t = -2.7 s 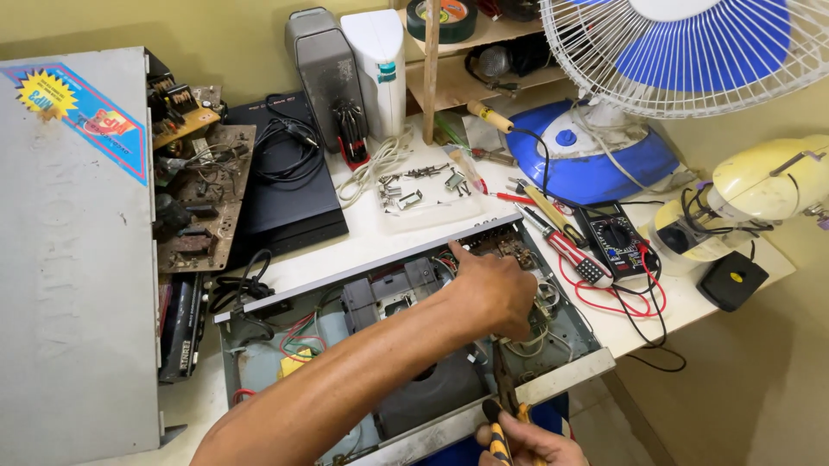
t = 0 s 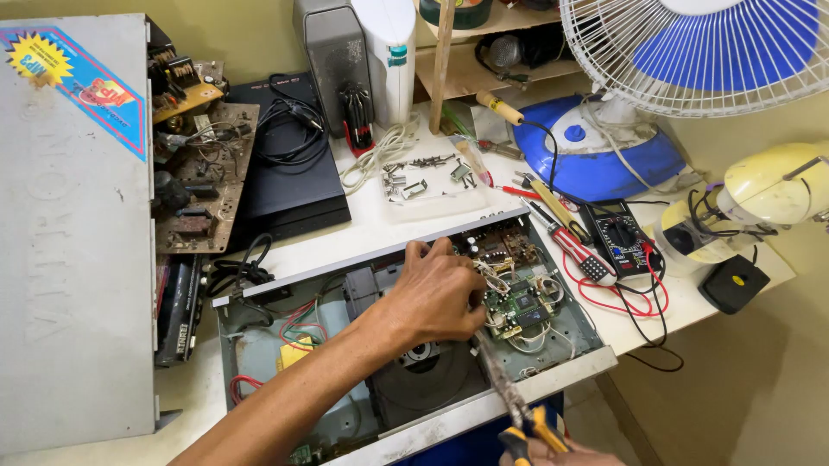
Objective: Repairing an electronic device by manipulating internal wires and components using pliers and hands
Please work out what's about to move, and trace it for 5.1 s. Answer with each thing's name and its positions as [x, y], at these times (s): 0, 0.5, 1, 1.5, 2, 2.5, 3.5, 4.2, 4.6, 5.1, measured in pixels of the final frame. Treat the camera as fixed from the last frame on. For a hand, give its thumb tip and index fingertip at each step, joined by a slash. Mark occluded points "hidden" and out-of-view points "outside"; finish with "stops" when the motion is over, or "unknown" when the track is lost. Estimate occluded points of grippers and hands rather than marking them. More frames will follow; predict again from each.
yellow-handled needle-nose pliers: [516, 408] [597, 306] [602, 311] [581, 218] [568, 223] [582, 221] stops
green circuit board with white wires: [521, 306] [517, 307] [517, 313] [517, 312] [514, 309] [512, 299] [506, 313] stops
left hand: [479, 310]/[468, 310] [468, 320]/[490, 333] [485, 342]/[468, 338] [492, 314]/[487, 294] [469, 309]/[489, 300] [459, 322]/[474, 317] [474, 318]/[477, 291] [474, 315]/[476, 287] [477, 319]/[479, 286] [467, 304]/[474, 277]
right hand: [542, 436]/[517, 435] [598, 331]/[580, 330] [618, 336]/[599, 288] [576, 236]/[606, 207] [565, 238]/[580, 204] [498, 344]/[497, 336] [503, 340]/[499, 307] [499, 337]/[484, 308] [499, 338]/[485, 311] [500, 340]/[483, 301]

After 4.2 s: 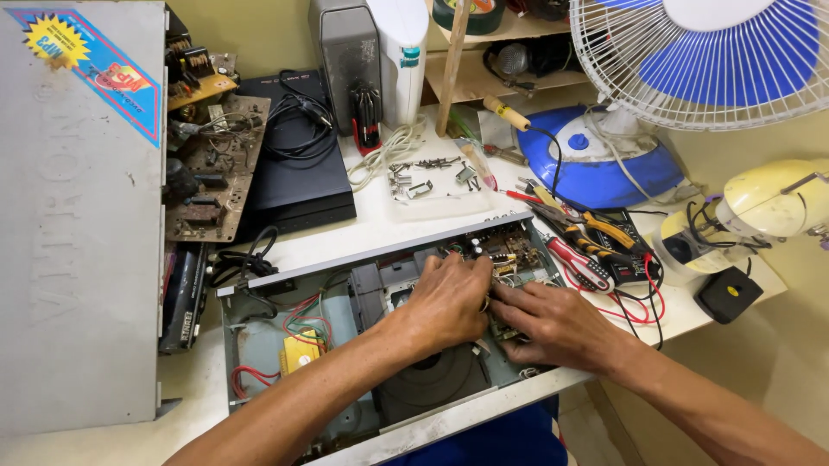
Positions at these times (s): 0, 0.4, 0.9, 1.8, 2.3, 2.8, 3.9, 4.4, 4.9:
green circuit board with white wires: [509, 315] [512, 316] [512, 317] [527, 311] [529, 312] [528, 312] [529, 310] [521, 311] [521, 310]
left hand: [480, 314]/[483, 287] [482, 318]/[486, 286] [474, 303]/[482, 276] [527, 360]/[510, 282] [519, 348]/[507, 284] [515, 348]/[517, 269] [512, 352]/[515, 249] [478, 312]/[496, 272] [473, 310]/[480, 315]
right hand: [503, 337]/[490, 308] [504, 337]/[491, 311] [505, 340]/[491, 301] [559, 306]/[535, 275] [563, 301]/[539, 288] [578, 320]/[556, 314] [556, 328]/[523, 274] [534, 337]/[509, 284] [535, 337]/[511, 283]

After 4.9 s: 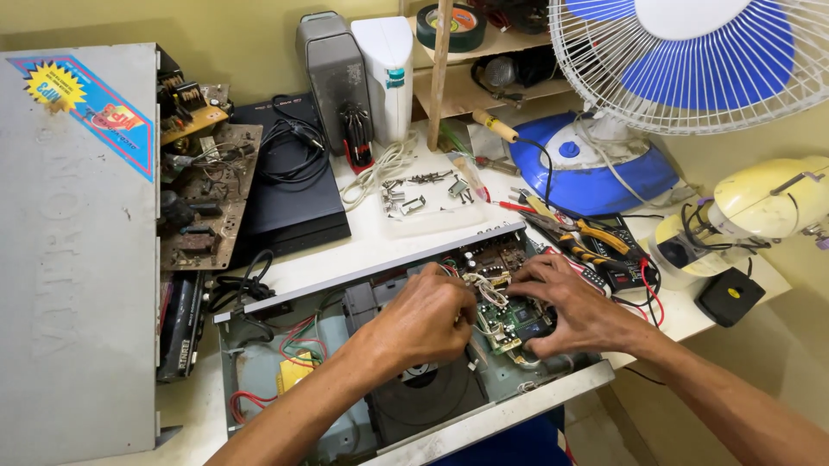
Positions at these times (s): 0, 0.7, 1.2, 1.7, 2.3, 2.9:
left hand: [465, 324]/[472, 329] [467, 306]/[472, 314] [467, 301]/[475, 307] [469, 304]/[473, 305] [482, 337]/[486, 293] [513, 354]/[502, 299]
right hand: [531, 348]/[505, 294] [530, 349]/[504, 295] [528, 350]/[503, 297] [532, 348]/[505, 291] [528, 346]/[509, 278] [537, 349]/[527, 313]

